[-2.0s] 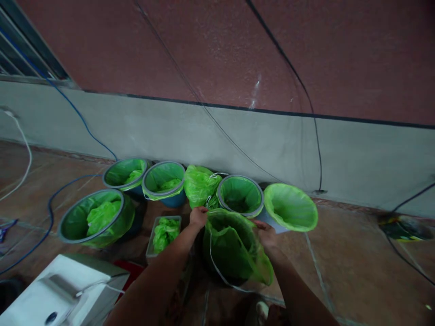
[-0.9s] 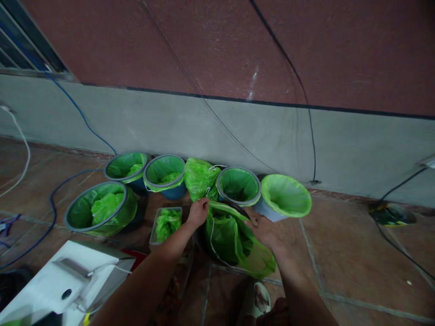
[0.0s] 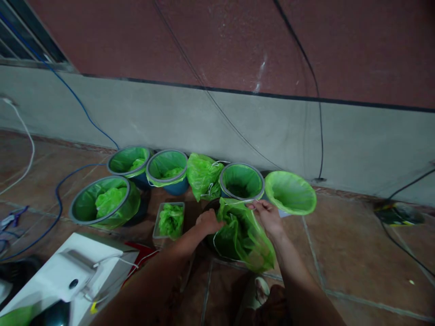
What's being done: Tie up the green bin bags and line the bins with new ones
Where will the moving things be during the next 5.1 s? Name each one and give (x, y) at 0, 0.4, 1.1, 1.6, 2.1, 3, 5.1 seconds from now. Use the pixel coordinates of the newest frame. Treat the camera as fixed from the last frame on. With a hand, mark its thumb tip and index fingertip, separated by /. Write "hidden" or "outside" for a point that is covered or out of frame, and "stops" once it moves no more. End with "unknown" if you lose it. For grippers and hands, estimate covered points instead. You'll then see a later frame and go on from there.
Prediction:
green bin bag with white drawstring: (245, 235) (248, 236) (245, 238) (248, 237) (234, 233) (227, 235) (234, 239)
left hand: (225, 224)/(214, 218) (233, 219)/(232, 227) (231, 210)/(235, 216) (234, 232)/(234, 230) (221, 227)/(217, 229) (227, 212)/(223, 219) unknown
right hand: (253, 201)/(252, 205) (244, 209)/(243, 200) (244, 215)/(243, 220) (249, 217)/(247, 220) (239, 226)/(236, 226) (223, 224)/(221, 230) (247, 209)/(243, 204)

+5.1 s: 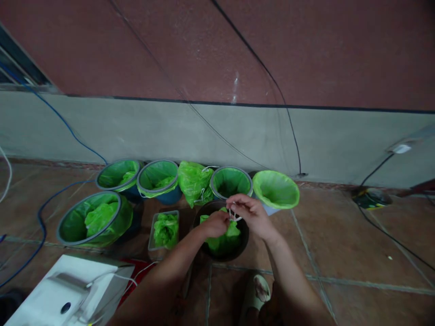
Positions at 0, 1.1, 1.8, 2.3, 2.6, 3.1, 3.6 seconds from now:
right hand: (232, 207)/(228, 204) (233, 217)/(228, 222) (247, 206)/(242, 208) (241, 202)/(236, 199) (233, 207)/(227, 200) (231, 212)/(234, 198) (233, 210)/(229, 209)

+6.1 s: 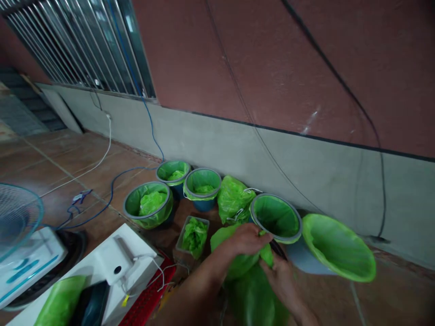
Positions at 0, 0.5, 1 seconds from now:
green bin bag with white drawstring: (241, 258) (251, 185) (235, 183)
left hand: (274, 235)/(265, 249) (208, 204)/(210, 208) (197, 240)/(196, 247)
right hand: (258, 260)/(255, 252) (267, 183)/(266, 181) (239, 178)/(248, 172)

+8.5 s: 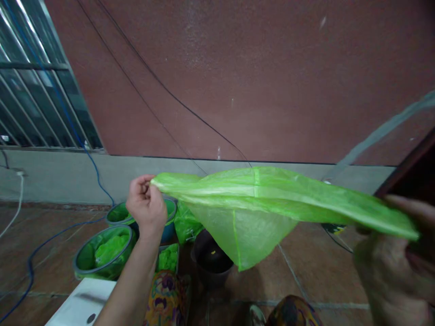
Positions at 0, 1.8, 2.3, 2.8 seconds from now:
flat new green bin bag: (255, 206) (264, 287) (252, 296) (244, 301)
right hand: (357, 233)/(363, 212) outside outside outside

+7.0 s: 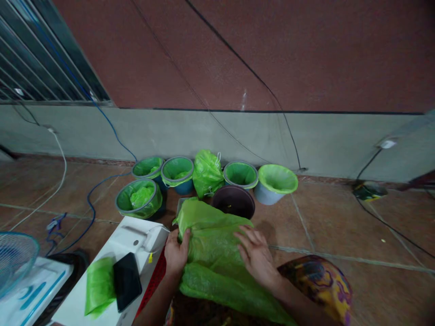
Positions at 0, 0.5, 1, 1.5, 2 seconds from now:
flat new green bin bag: (217, 255) (215, 254) (230, 251) (240, 206) (244, 196)
left hand: (188, 231)/(186, 233) (185, 235)/(180, 230) (179, 212)/(176, 204) (190, 185)/(189, 170) (182, 176)/(182, 174)

